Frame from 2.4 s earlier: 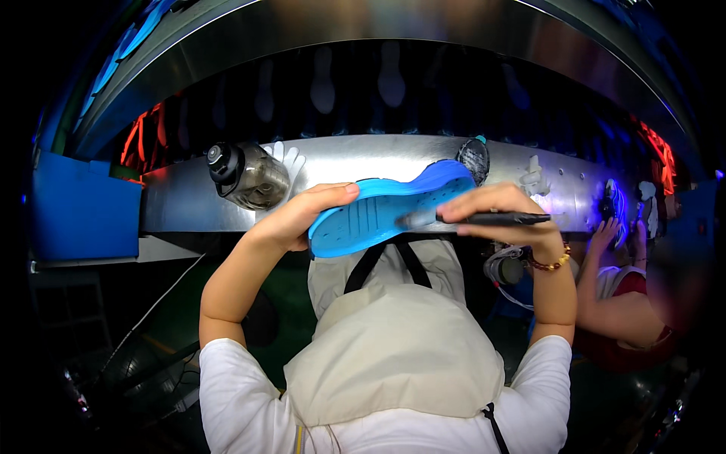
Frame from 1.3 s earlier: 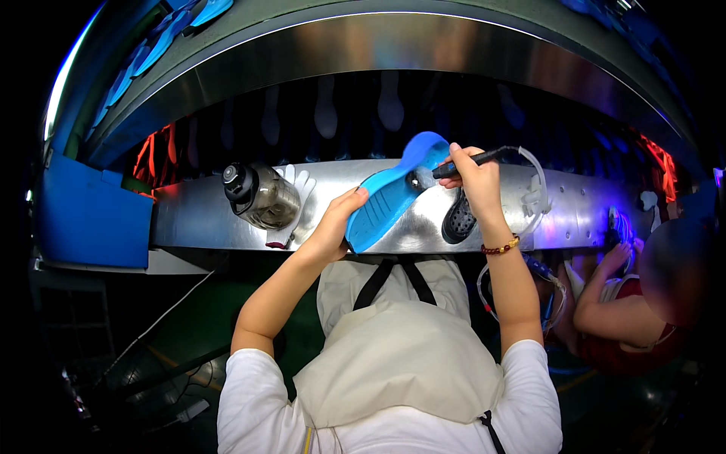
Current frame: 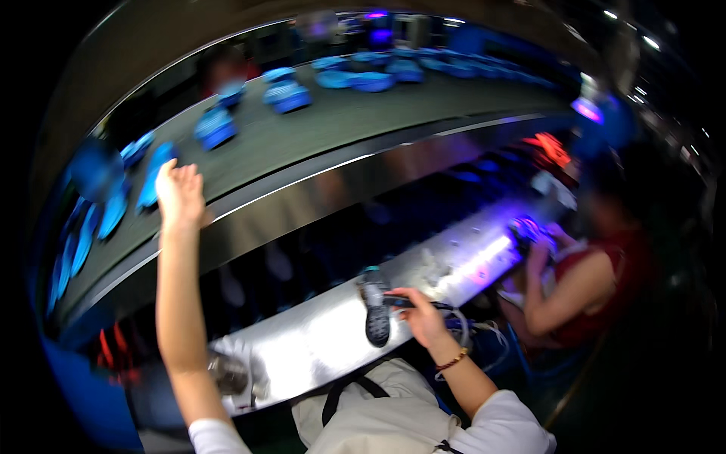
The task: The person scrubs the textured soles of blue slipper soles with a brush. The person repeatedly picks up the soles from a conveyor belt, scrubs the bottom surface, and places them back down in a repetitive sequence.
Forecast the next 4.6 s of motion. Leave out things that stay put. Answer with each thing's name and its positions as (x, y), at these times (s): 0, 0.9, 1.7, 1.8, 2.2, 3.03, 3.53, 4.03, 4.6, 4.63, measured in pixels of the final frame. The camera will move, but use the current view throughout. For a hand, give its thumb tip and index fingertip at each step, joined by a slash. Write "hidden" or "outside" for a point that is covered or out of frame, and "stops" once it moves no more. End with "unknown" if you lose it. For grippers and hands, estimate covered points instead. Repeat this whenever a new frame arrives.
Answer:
black-handled brush with tube: (399, 301) (385, 308) (345, 321) (336, 310) (320, 370) (336, 373) (341, 372) (339, 361) (345, 382) (349, 383)
blue slipper sole: (155, 176) (144, 187) (144, 187) (144, 187) (144, 187) hidden hidden hidden hidden hidden
blue slipper sole: (214, 125) (214, 125) (310, 354) (309, 357) (278, 355) (276, 359) (236, 353) (233, 352) (309, 344) (313, 350)
left hand: (170, 159)/(180, 160) (188, 170)/(185, 172) (273, 350)/(324, 332) (274, 351)/(324, 332) (256, 352)/(294, 330) (244, 352)/(292, 328) (211, 357)/(259, 320) (203, 349)/(250, 311) (282, 356)/(311, 343) (286, 359)/(315, 346)
right hand: (411, 289)/(392, 292) (367, 307)/(361, 302) (346, 319)/(337, 312) (334, 311)/(326, 305) (312, 372)/(304, 362) (335, 385)/(321, 381) (342, 382)/(326, 376) (343, 368)/(330, 361) (347, 391)/(331, 388) (350, 396)/(333, 393)

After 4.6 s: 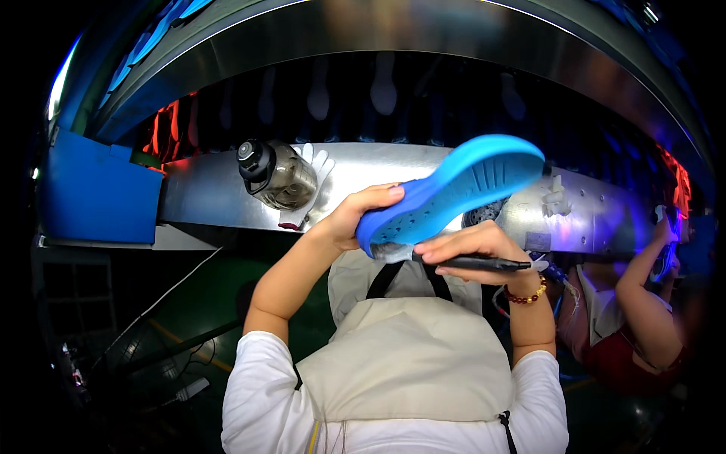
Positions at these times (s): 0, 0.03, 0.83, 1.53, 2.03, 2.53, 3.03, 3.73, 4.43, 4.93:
black-handled brush with tube: (454, 260) (456, 264) (484, 222) (440, 283) (468, 230) (455, 225) (466, 224) (476, 271) (493, 230) (464, 204)
blue slipper sole: (448, 193) (447, 202) (410, 211) (380, 192) (372, 179) (410, 135) (418, 128) (440, 219) (412, 225) (432, 191)
left hand: (395, 190)/(428, 192) (398, 196)/(430, 198) (351, 186)/(387, 196) (324, 156)/(394, 153) (305, 140)/(381, 124) (348, 162)/(409, 143) (363, 152)/(410, 137) (413, 191)/(433, 200) (385, 205)/(399, 208) (410, 190)/(426, 181)
right hand: (446, 272)/(434, 258) (444, 279)/(431, 266) (477, 236)/(469, 219) (426, 277)/(420, 271) (451, 240)/(446, 220) (462, 231)/(451, 213) (458, 233)/(452, 212) (463, 281)/(448, 270) (483, 243)/(471, 227) (437, 196)/(432, 207)

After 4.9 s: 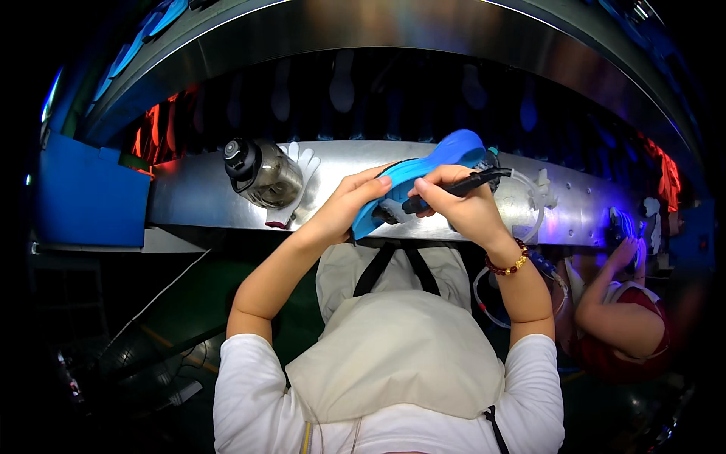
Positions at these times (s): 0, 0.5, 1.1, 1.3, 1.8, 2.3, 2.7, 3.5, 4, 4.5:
black-handled brush with tube: (445, 192) (458, 158) (496, 207) (491, 203) (503, 201) (486, 203) (510, 204) (493, 204) (436, 167) (470, 169)
blue slipper sole: (414, 182) (399, 177) (380, 92) outside outside stops
blue slipper sole: hidden hidden hidden outside outside outside outside (424, 195) (417, 195) (415, 196)
left hand: (391, 180)/(408, 172) (375, 177)/(389, 164) (287, 111)/(336, 78) outside outside outside outside (396, 178)/(429, 190) (371, 173)/(429, 175) (367, 166)/(435, 177)
right hand: (418, 185)/(414, 195) (454, 135)/(448, 154) (517, 199)/(502, 199) (507, 196)/(494, 193) (502, 204)/(500, 190) (482, 204)/(479, 194) (510, 205)/(506, 192) (490, 209)/(482, 193) (425, 165)/(425, 152) (455, 170)/(453, 156)

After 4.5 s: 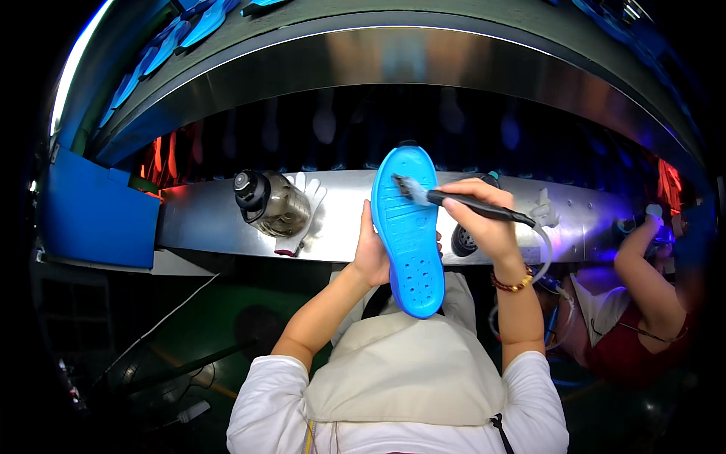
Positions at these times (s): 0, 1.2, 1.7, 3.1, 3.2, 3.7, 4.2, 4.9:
black-handled brush with tube: (462, 202) (455, 249) (455, 256) (446, 228) (443, 262) (460, 276) (453, 241) (438, 322)
blue slipper sole: (408, 230) (369, 182) (441, 199) (396, 225) (388, 218) (369, 205) (390, 160) (405, 163)
left hand: (363, 201)/(429, 209) (308, 169)/(387, 153) (388, 201)/(425, 200) (349, 182)/(414, 185) (344, 180)/(406, 183) (309, 171)/(379, 159) (340, 181)/(399, 164) (351, 161)/(407, 158)
right hand: (447, 204)/(444, 190) (450, 257)/(442, 242) (449, 268)/(439, 253) (431, 232)/(427, 220) (428, 263)/(424, 255) (445, 291)/(436, 276) (451, 255)/(443, 238) (425, 326)/(415, 319)

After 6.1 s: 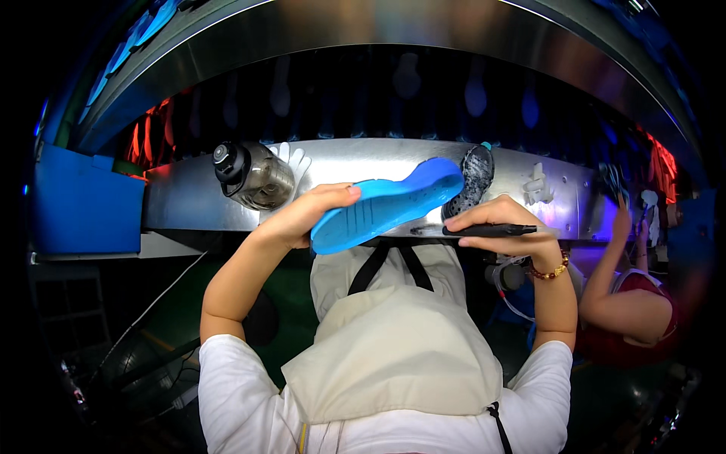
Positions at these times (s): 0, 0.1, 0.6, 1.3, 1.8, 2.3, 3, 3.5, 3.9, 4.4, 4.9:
black-handled brush with tube: (476, 230) (462, 230) (471, 167) (481, 196) (497, 201) (497, 199) (466, 174) (422, 230) (447, 206) (462, 204) (464, 230)
blue slipper sole: (388, 205) (389, 199) (396, 185) outside outside outside outside outside hidden hidden hidden
blue slipper sole: hidden hidden hidden outside outside outside (410, 191) (377, 177) (404, 193) (377, 160) (354, 137)
left hand: (362, 187)/(371, 195) (355, 179)/(378, 187) (359, 172)/(391, 175) outside outside outside (360, 164)/(431, 176) (331, 158)/(395, 160) (351, 157)/(421, 159) (314, 146)/(400, 141) (288, 128)/(380, 117)
right hand: (467, 241)/(454, 225) (456, 243)/(441, 222) (463, 164)/(463, 151) (491, 195)/(477, 185) (507, 197)/(496, 188) (493, 203)/(492, 186) (464, 176)/(459, 163) (407, 228)/(406, 216) (428, 214)/(422, 195) (444, 215)/(438, 195) (460, 248)/(451, 230)

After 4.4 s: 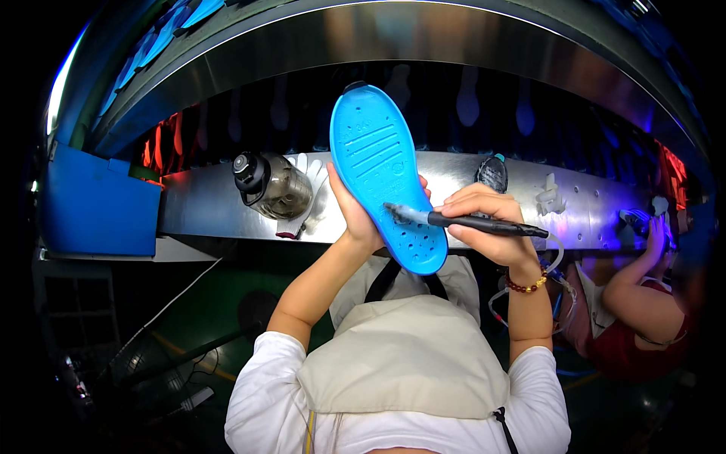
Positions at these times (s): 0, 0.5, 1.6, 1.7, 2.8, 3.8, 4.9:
black-handled brush with tube: (467, 222) (469, 248) (488, 251) (481, 241) (461, 271) (455, 268) (484, 272)
blue slipper sole: (386, 178) (363, 157) (425, 227) (422, 227) (390, 204) (418, 146) (442, 226)
left hand: (325, 164)/(409, 159) (299, 149)/(388, 136) (392, 205)/(417, 217) (389, 201)/(415, 215) (340, 165)/(409, 165) (369, 165)/(418, 153) (429, 201)/(437, 212)
right hand: (450, 233)/(444, 214) (465, 266)/(456, 248) (475, 270)/(465, 259) (473, 264)/(462, 252) (445, 271)/(440, 261) (447, 279)/(442, 259) (476, 273)/(465, 266)

